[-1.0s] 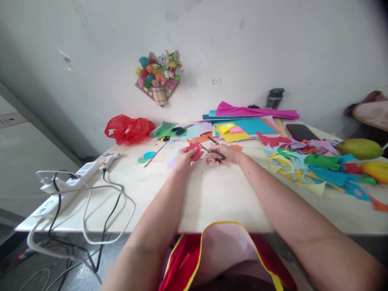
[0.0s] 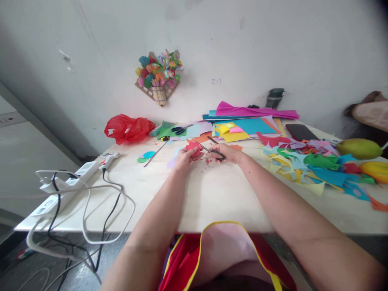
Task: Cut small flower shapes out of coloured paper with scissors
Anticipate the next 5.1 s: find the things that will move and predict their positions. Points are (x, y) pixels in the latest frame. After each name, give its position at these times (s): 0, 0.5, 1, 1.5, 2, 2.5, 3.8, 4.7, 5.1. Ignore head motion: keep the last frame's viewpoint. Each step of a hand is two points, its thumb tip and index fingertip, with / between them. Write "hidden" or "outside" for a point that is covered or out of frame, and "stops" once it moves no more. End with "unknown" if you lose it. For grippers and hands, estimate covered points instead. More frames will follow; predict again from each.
black-handled scissors: (210, 151) (210, 151) (210, 151) (210, 151) (209, 151) (208, 147) (210, 145) (211, 143) (211, 142)
red paper flower: (193, 149) (193, 148) (192, 147) (192, 147) (191, 147) (192, 146) (199, 155) stops
right hand: (204, 156)/(209, 157) (205, 155)/(209, 157) (205, 156)/(209, 157) (204, 155)/(210, 157) (203, 155)/(209, 157) (203, 154)/(205, 150) (205, 153)/(206, 145) (203, 152)/(207, 144) (206, 150)/(208, 141)

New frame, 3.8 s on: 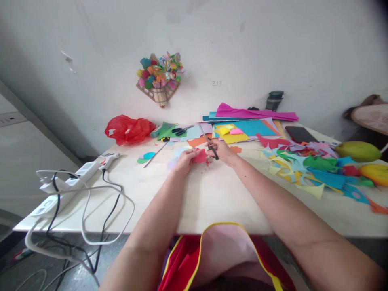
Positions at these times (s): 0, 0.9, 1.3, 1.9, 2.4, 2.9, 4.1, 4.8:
black-handled scissors: (210, 146) (211, 144) (211, 143) (213, 141) (216, 140) (216, 140) (211, 144) (211, 143)
red paper flower: (199, 156) (201, 157) (202, 155) (204, 149) (203, 150) (204, 150) (200, 151) (201, 154)
right hand: (205, 154)/(206, 147) (203, 153)/(207, 145) (206, 151)/(208, 143) (206, 147)/(210, 141) (208, 146)/(212, 141) (208, 141)/(212, 142) (203, 150)/(207, 144) (204, 148)/(208, 145)

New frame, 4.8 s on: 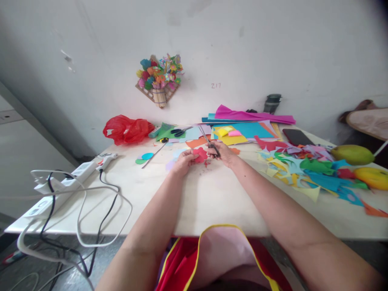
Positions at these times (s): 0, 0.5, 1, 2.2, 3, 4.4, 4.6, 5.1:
red paper flower: (200, 155) (201, 158) (199, 156) (195, 149) (202, 156) (197, 151) (198, 153) (193, 148)

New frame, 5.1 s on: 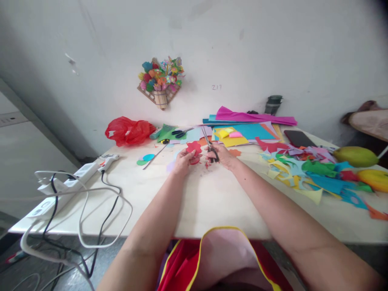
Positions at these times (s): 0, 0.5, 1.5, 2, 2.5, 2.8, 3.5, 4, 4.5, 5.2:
black-handled scissors: (210, 148) (206, 154) stops
right hand: (203, 154)/(206, 150) (201, 159)/(206, 160) (198, 159)/(204, 161) (197, 158)/(204, 160) (197, 159)/(205, 160) (197, 159)/(205, 160) (198, 161)/(202, 160) (199, 161)/(202, 160) (199, 161)/(202, 159) (203, 162)/(205, 161)

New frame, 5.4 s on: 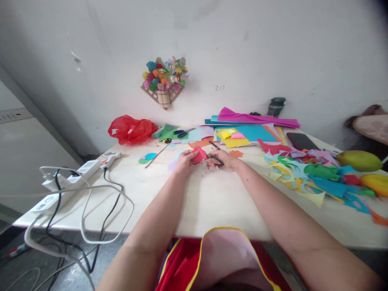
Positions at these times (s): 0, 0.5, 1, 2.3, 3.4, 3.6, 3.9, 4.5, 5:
black-handled scissors: (209, 157) (209, 157) (210, 157) (211, 150) (221, 144) (229, 139) (241, 136) (220, 143) (218, 148)
red paper flower: (198, 154) (198, 155) (198, 154) (197, 154) (208, 153) (199, 149) (184, 141) (207, 153) (208, 155)
left hand: (200, 151)/(194, 154) (198, 150)/(194, 153) (198, 151)/(194, 154) (199, 149)/(193, 153) (213, 158)/(209, 162) unknown
right hand: (204, 163)/(207, 161) (205, 164)/(207, 163) (204, 164)/(207, 164) (205, 157)/(207, 153) (213, 147)/(217, 144) (219, 141)/(224, 139) (229, 134)/(234, 136) (213, 149)/(217, 145) (209, 148)/(213, 147)

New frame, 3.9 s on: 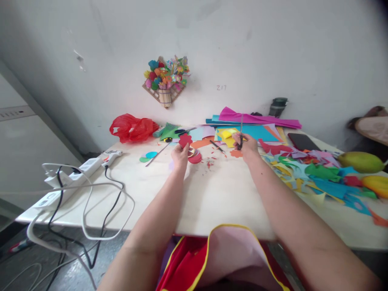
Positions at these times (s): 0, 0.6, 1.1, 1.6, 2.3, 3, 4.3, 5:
black-handled scissors: (241, 136) (220, 143) (219, 147) (222, 148) (226, 149) (223, 148) (222, 148) (219, 150)
red paper flower: (185, 141) (207, 153) (209, 154) (210, 154) (211, 156) (209, 155) (209, 157) (203, 154)
left hand: (191, 141)/(189, 147) (212, 156)/(208, 160) (214, 157)/(210, 159) (214, 156)/(210, 159) (210, 159)/(212, 160) (192, 142)/(209, 152) (212, 157)/(210, 157) (210, 150)/(205, 153)
right hand: (230, 134)/(235, 136) (213, 148)/(217, 145) (210, 148)/(214, 146) (213, 151)/(219, 147) (216, 153)/(219, 148) (215, 153)/(218, 146) (213, 153)/(216, 146) (212, 156)/(215, 152)

